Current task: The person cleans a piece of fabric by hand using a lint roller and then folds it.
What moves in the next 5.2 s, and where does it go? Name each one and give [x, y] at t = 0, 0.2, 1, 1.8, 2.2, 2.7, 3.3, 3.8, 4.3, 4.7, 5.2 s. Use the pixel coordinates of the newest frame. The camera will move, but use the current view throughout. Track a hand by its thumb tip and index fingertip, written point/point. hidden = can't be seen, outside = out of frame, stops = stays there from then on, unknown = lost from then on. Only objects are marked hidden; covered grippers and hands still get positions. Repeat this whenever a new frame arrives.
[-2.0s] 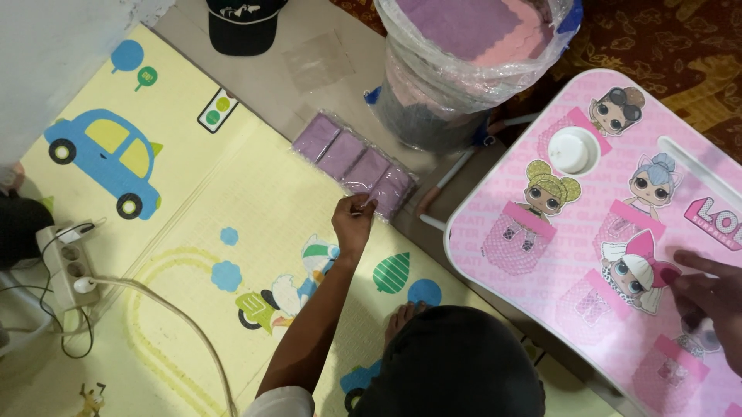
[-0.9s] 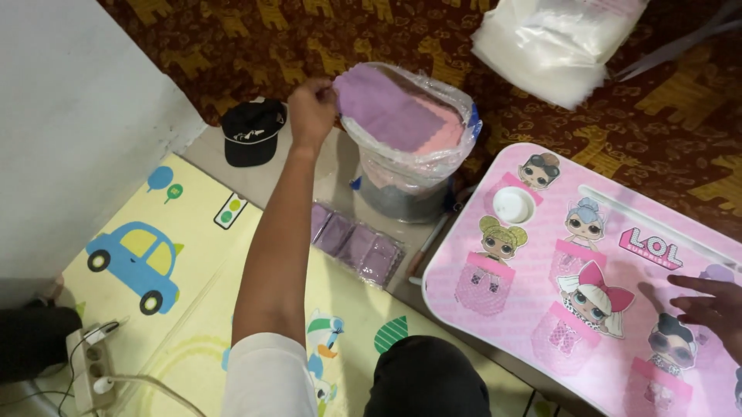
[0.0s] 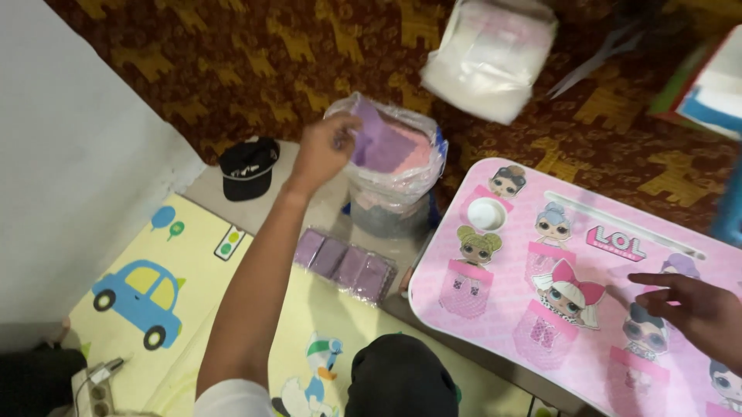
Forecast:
purple and grey cloth with zigzag edges: [378, 139] [399, 146] [604, 329] [594, 320] [581, 307] [593, 301] stops
blue-handled lint roller: [721, 127] [721, 127] [721, 127] [721, 127] [721, 127] [721, 127] outside [696, 264] [680, 331] [663, 303] [640, 259]
left hand: [350, 138]/[364, 126] [392, 165]/[406, 155] [664, 334]/[675, 302] [555, 292]/[564, 266] [521, 318]/[532, 293] [523, 326]/[532, 294] [528, 339]/[539, 293] [522, 343]/[532, 296] [525, 363]/[543, 316] [521, 368]/[540, 317] [512, 368]/[542, 314]
right hand: [649, 300]/[634, 277] [646, 311]/[633, 286] [624, 350]/[621, 328] [680, 329]/[674, 294] [631, 340]/[639, 312] [648, 313]/[655, 279] outside/[736, 185] outside [725, 377]/[723, 389] [704, 343]/[697, 353] [670, 288]/[662, 298]

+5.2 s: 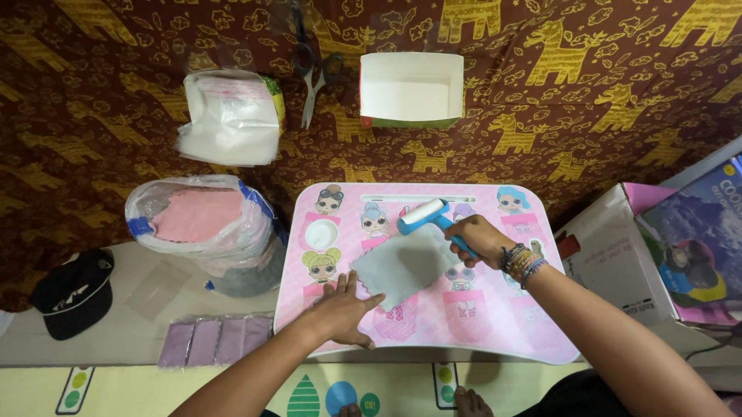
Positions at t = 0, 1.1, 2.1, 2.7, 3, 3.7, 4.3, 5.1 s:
blue-handled lint roller: [431, 219] [434, 246] [449, 266] [414, 259] [396, 239] [431, 281] [387, 254] [405, 293]
left hand: [372, 351]/[384, 294] [372, 348]/[384, 293] [373, 348]/[382, 297] [373, 349]/[381, 299] [370, 350]/[379, 301] [367, 346]/[371, 311] [362, 342]/[363, 311] [336, 317]/[318, 299]
right hand: [446, 231]/[447, 241] [452, 260]/[457, 271] [467, 285]/[471, 295] [429, 278]/[434, 288] [406, 258]/[410, 268] [448, 302]/[453, 313] [397, 277]/[403, 284] [422, 317]/[430, 323]

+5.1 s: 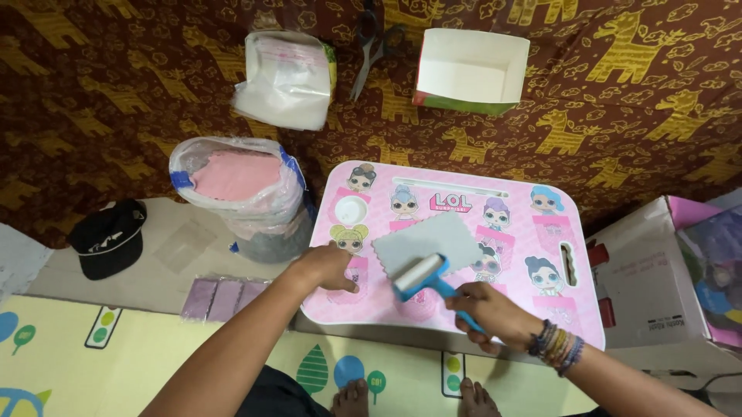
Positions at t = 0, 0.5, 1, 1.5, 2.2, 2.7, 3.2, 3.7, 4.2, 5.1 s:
blue-handled lint roller: [429, 279] [393, 247] [395, 253] [439, 277] [402, 227] [438, 274] [443, 249] [425, 225] [458, 270] [446, 213]
left hand: [357, 293]/[341, 274] [341, 269]/[339, 241] [344, 268]/[339, 243] [379, 301]/[380, 268] [387, 315]/[385, 297] [385, 316]/[390, 289] [387, 312]/[388, 292] stops
right hand: [447, 304]/[454, 310] [402, 270]/[407, 278] [410, 277]/[414, 286] [458, 301]/[469, 308] [408, 250]/[414, 258] [456, 302]/[466, 309] [459, 273]/[460, 282] [435, 247]/[437, 257] [481, 294]/[478, 306] [457, 235]/[458, 243]

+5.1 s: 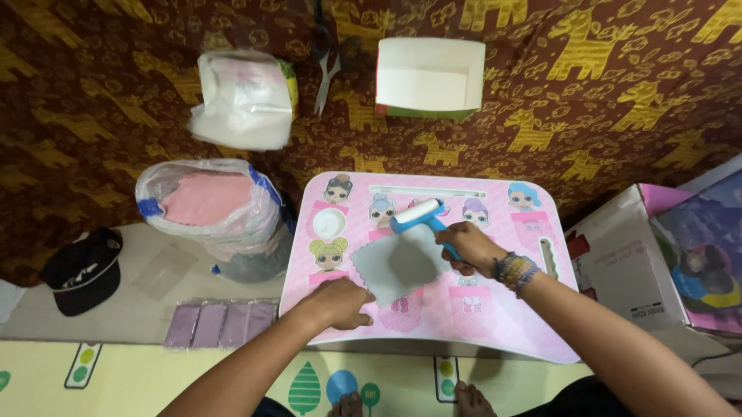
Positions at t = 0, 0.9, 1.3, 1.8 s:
blue-handled lint roller: [424, 218] [560, 122] [436, 92] [427, 113]
left hand: [371, 320]/[371, 302] [372, 296]/[365, 284] [373, 292]/[364, 275] [372, 288]/[363, 278]
right hand: [436, 239]/[438, 247] [536, 167]/[528, 183] [430, 140]/[434, 154] [476, 123]/[435, 146]

